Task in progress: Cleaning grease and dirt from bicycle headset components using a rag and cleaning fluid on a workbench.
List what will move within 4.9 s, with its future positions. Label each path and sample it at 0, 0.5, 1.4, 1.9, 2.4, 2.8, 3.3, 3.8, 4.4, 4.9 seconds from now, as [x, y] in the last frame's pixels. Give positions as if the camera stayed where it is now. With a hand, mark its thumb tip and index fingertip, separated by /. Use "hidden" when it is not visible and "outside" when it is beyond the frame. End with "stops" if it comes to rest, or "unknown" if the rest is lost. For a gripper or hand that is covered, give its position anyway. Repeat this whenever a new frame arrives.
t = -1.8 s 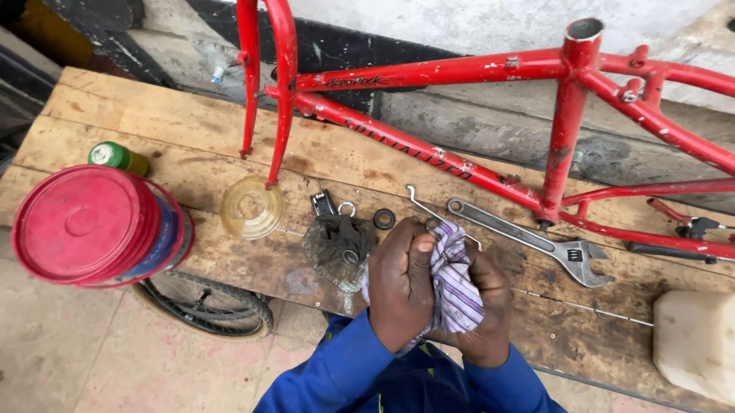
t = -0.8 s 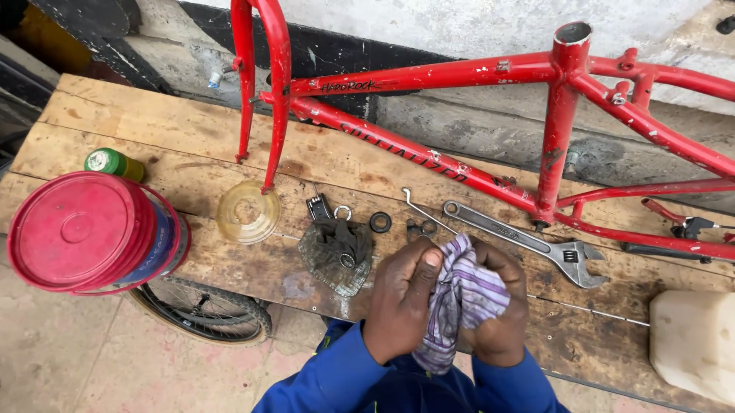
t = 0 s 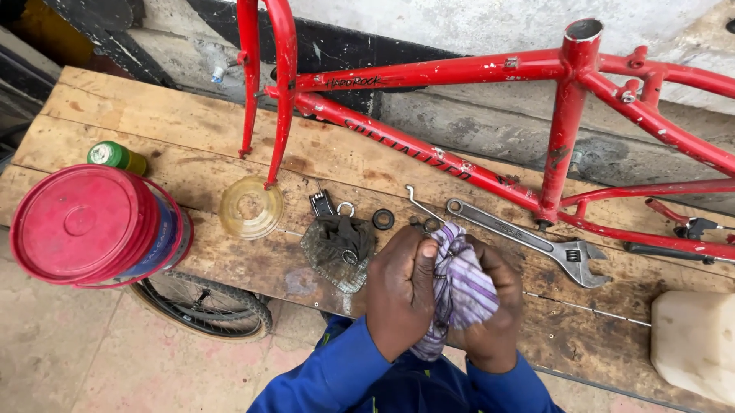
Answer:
purple and white striped rag: [459, 287] [441, 293] [448, 289] [449, 284] [452, 278] [445, 282] [446, 279] [440, 296] [440, 273] [436, 273]
metal ball bearing ring: hidden [430, 257] [437, 254] [435, 252] [433, 250] [432, 248] [438, 241] [436, 255] hidden hidden
left hand: [429, 248]/[426, 272] [396, 219]/[406, 248] [421, 240]/[424, 263] [423, 244]/[423, 261] [431, 251]/[424, 262] [413, 233]/[418, 256] [412, 237]/[423, 252] [420, 241]/[407, 276] [420, 229]/[418, 251] [432, 238]/[422, 253]
right hand: [465, 274]/[456, 270] [450, 270]/[452, 253] [450, 273]/[450, 244] [440, 270]/[432, 253] [441, 261]/[438, 253] [457, 266]/[444, 256] [500, 267]/[464, 222] [460, 279]/[455, 261] [451, 258]/[447, 265] [451, 243]/[450, 253]

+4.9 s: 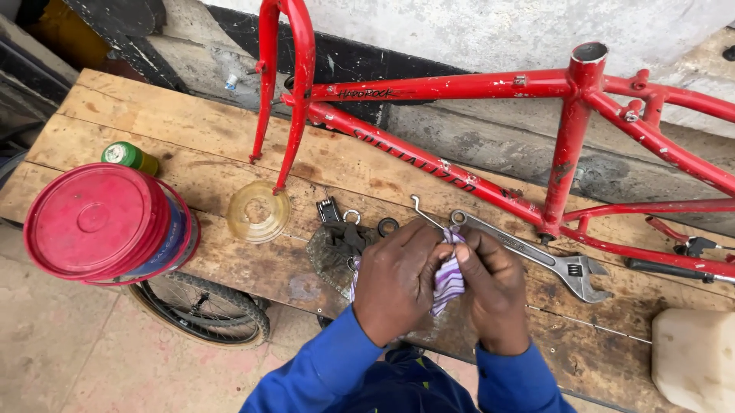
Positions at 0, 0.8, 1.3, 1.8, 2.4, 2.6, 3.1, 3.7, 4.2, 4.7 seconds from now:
purple and white striped rag: [446, 279] [427, 291] [425, 308] [428, 286] [425, 278] [413, 278] [431, 267] [419, 273] [416, 283] [430, 281]
metal ball bearing ring: hidden [424, 258] [427, 259] [429, 268] [425, 243] [417, 232] [404, 237] [404, 234] [413, 250] [416, 245]
left hand: [443, 245]/[432, 259] [407, 235]/[405, 265] [410, 244]/[410, 278] [417, 265]/[419, 267] [407, 234]/[410, 262] [400, 230]/[399, 256] [394, 235]/[395, 241] [398, 228]/[390, 220] [404, 239]/[395, 241] [407, 245]/[397, 242]
right hand: [460, 251]/[458, 261] [439, 270]/[441, 275] [441, 272]/[441, 278] [441, 258]/[434, 269] [472, 238]/[449, 226] [462, 291]/[451, 237] [482, 226]/[462, 235] [460, 266]/[467, 252] [458, 228]/[450, 234] [459, 261]/[446, 219]

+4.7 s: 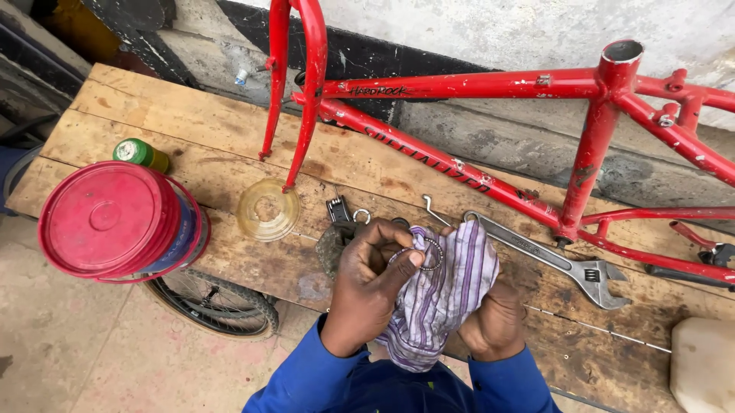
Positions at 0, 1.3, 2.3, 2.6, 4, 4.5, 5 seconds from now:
metal ball bearing ring: [428, 254] hidden hidden [429, 271] [433, 272] [440, 269] hidden
left hand: [419, 253]/[409, 250] [433, 272]/[439, 282] [421, 270]/[430, 287] [409, 264]/[410, 265] [417, 268]/[424, 264] [415, 265]/[417, 270] [414, 269]/[409, 288]
right hand: [473, 268]/[458, 224] [472, 255]/[455, 286] [453, 244]/[459, 252] [502, 245]/[450, 248] [479, 239]/[461, 230] [447, 276]/[438, 250] [452, 261]/[441, 267]

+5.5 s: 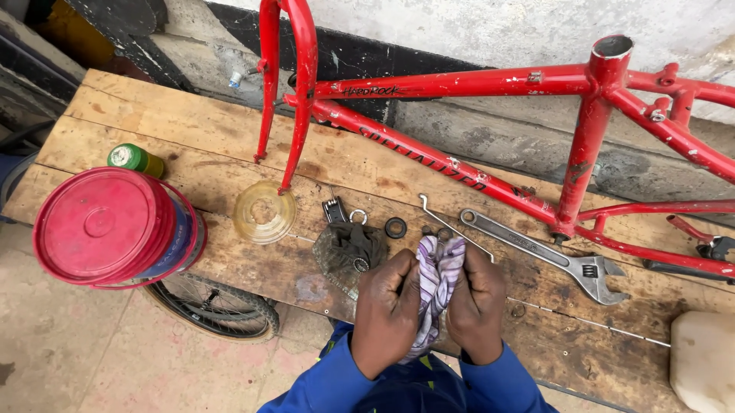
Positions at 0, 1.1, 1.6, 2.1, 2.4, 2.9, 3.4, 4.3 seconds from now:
purple and white striped rag: [435, 287] [428, 309] [440, 321] [450, 311] [448, 320] [445, 322] [441, 326] [441, 317]
left hand: [417, 264]/[401, 297] [412, 261]/[410, 294] [415, 270]/[418, 301] [435, 286]/[434, 309] [432, 290]/[434, 308] [423, 291]/[421, 319] [421, 295]/[429, 319] [422, 284]/[422, 315]
right hand: [452, 258]/[441, 276] [450, 279]/[452, 268] [459, 277]/[461, 279] [472, 279]/[460, 301] [468, 271]/[454, 282] [460, 275]/[444, 287] [447, 281]/[425, 296] [455, 275]/[434, 282]

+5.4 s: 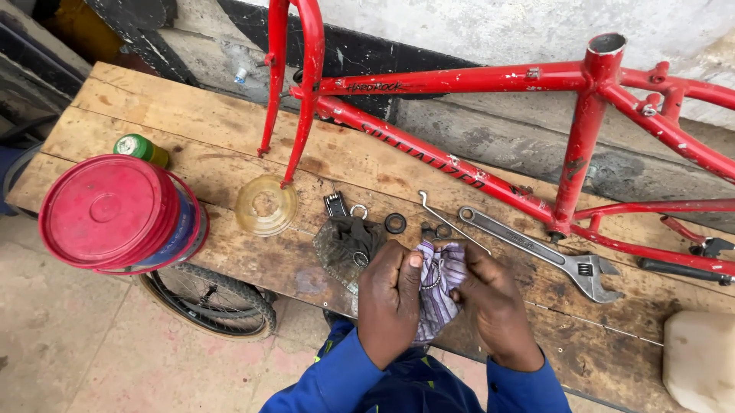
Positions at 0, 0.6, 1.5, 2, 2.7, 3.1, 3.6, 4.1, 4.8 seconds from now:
metal ball bearing ring: [430, 274] hidden hidden [444, 265] [447, 261] [449, 259] [438, 264] hidden hidden
left hand: [413, 257]/[406, 285] [433, 254]/[438, 262] [428, 256]/[436, 252] [431, 255]/[426, 279] [425, 258]/[415, 289] [415, 250]/[444, 240] [425, 253]/[416, 272] [430, 254]/[425, 274] [418, 248]/[410, 280]
right hand: [451, 269]/[435, 252] [446, 263]/[443, 280] [460, 251]/[456, 265] [456, 238]/[442, 243] [446, 259]/[455, 285] [468, 249]/[465, 270] [463, 261]/[448, 250] [456, 255]/[450, 266] [444, 258]/[449, 284]

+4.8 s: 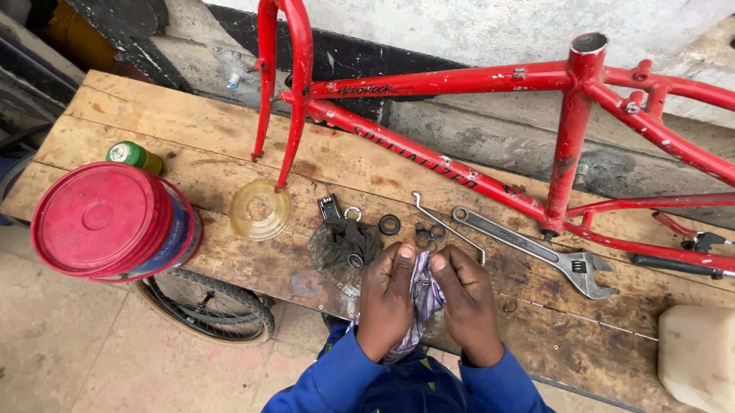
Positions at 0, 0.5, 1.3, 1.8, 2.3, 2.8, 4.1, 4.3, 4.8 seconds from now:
purple and white striped rag: [423, 296] [429, 279] [427, 293] [415, 280] [421, 274] [425, 269] [412, 268] [416, 284] [425, 286]
metal ball bearing ring: hidden [439, 250] [452, 242] [461, 237] [419, 248] [428, 249] [446, 242] [440, 245] hidden
left hand: [408, 249]/[401, 281] [423, 253]/[421, 241] [404, 244]/[414, 258] [379, 248]/[390, 238] [410, 243]/[410, 235] [408, 247]/[423, 232] [390, 237]/[407, 224] [367, 220]/[412, 217] [425, 250]/[422, 273]
right hand: [435, 258]/[441, 284] [447, 252]/[439, 260] [463, 239]/[460, 271] [473, 238]/[468, 262] [428, 248]/[432, 267] [435, 253]/[435, 269] [465, 235]/[468, 257] [455, 243]/[460, 259] [455, 240]/[468, 278]

